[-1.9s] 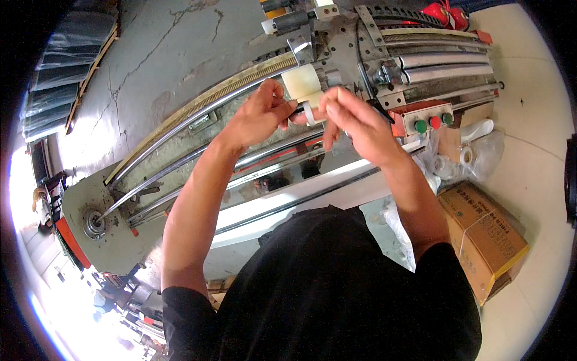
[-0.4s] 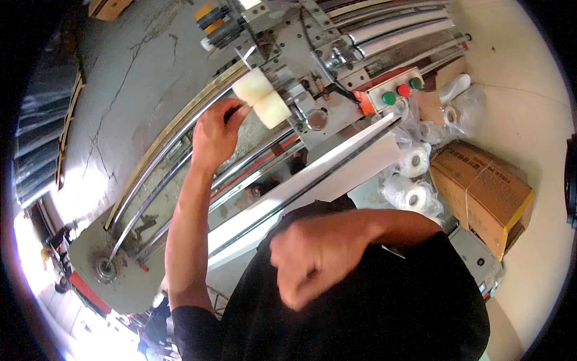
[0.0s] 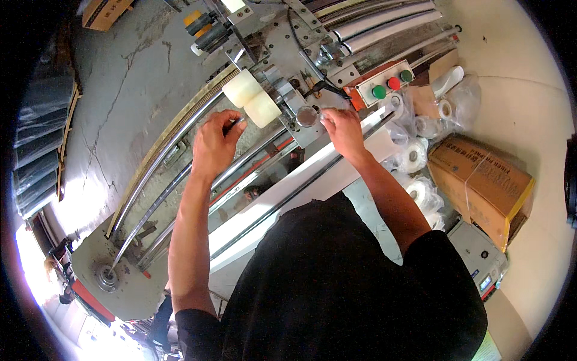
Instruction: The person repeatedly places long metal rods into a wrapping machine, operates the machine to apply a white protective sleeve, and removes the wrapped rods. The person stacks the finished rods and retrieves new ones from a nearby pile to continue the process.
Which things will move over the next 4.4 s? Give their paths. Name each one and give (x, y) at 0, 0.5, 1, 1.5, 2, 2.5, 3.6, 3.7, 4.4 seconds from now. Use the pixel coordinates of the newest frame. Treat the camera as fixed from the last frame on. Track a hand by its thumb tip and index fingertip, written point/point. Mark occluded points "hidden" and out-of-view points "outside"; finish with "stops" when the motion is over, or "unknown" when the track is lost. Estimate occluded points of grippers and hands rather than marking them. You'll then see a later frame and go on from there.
long metal rod: (185, 172) (175, 182) (158, 211) (172, 199) (235, 226) (257, 224) (219, 294) stops
left hand: (242, 124)/(237, 117) (249, 133)/(244, 126) (248, 149)/(239, 130) (129, 235)/(132, 232) (240, 218)/(241, 217) (258, 213)/(265, 214) (184, 264)/(185, 263) (182, 264)/(183, 262) (170, 257)/(173, 259)
right hand: (325, 122)/(324, 113) (326, 141)/(317, 127) (211, 175)/(204, 170) (218, 151)/(223, 158) (401, 85)/(392, 86) (383, 108)/(384, 116) (280, 206)/(282, 197) (280, 204)/(283, 196) (274, 206)/(279, 197)

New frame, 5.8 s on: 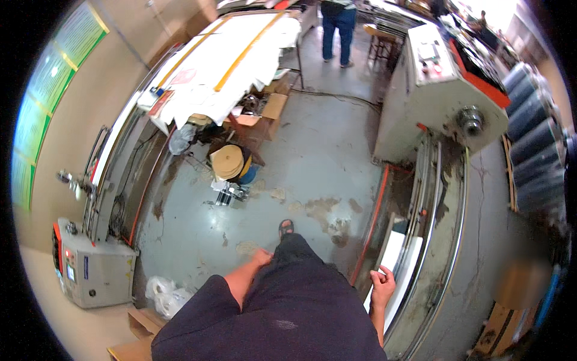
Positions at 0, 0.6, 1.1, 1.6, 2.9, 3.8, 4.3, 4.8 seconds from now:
left hand: (273, 254)/(269, 254) (239, 231)/(238, 231) (234, 230)/(234, 228) (237, 229)/(237, 228) (324, 181)/(339, 192) (288, 239)/(287, 240) (284, 243)/(285, 244) (278, 245)/(275, 245)
right hand: (372, 273)/(379, 266) (312, 254)/(317, 243) (305, 253)/(309, 243) (316, 248)/(318, 244) (319, 203)/(331, 189) (304, 249)/(301, 247) (293, 247)/(290, 247) (292, 243)/(290, 248)

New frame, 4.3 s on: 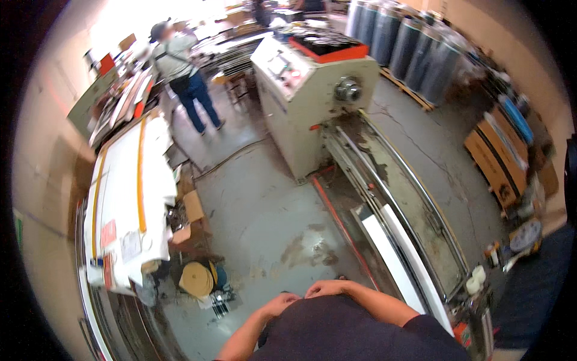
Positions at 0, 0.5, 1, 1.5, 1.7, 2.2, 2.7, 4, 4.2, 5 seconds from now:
black waist bag with strap: hidden hidden hidden hidden hidden hidden hidden (311, 288) (315, 283) (355, 284)
left hand: (299, 302)/(301, 302) (297, 307)/(295, 309) (293, 307)/(290, 308) (290, 309)/(291, 309) (290, 309)/(292, 309) (294, 307)/(293, 307) (296, 308)/(294, 308) (282, 293)/(289, 300) (272, 292)/(280, 298) (245, 320)/(257, 327)
right hand: (308, 299)/(306, 300) (305, 297)/(307, 301) (295, 304)/(296, 306) (294, 305)/(294, 307) (294, 306)/(295, 307) (302, 306)/(301, 305) (304, 306)/(305, 306) (312, 283)/(311, 288) (317, 278)/(317, 285) (354, 265)/(349, 276)

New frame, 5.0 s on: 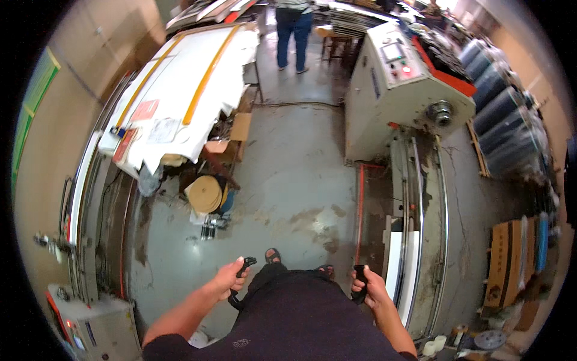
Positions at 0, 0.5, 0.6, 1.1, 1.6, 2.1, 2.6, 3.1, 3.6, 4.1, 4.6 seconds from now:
black waist bag with strap: (359, 282) (224, 337) (220, 346) hidden hidden hidden hidden hidden hidden (353, 337) (360, 286)
left hand: (240, 258)/(247, 271) (236, 333)/(235, 338) (238, 347)/(240, 347) (245, 347)/(247, 342) (241, 332)/(241, 326) (237, 320)/(235, 312) (232, 301)/(231, 292) (230, 296)/(228, 287) (228, 292)/(227, 282) (233, 277)/(234, 265) (341, 305)/(376, 290)
right hand: (366, 265)/(356, 271) (363, 320)/(358, 328) (361, 321)/(357, 330) (352, 322)/(349, 328) (346, 321)/(343, 326) (338, 324)/(336, 328) (330, 328)/(329, 330) (331, 342)/(330, 343) outside/(333, 359) outside (380, 340)/(378, 326)

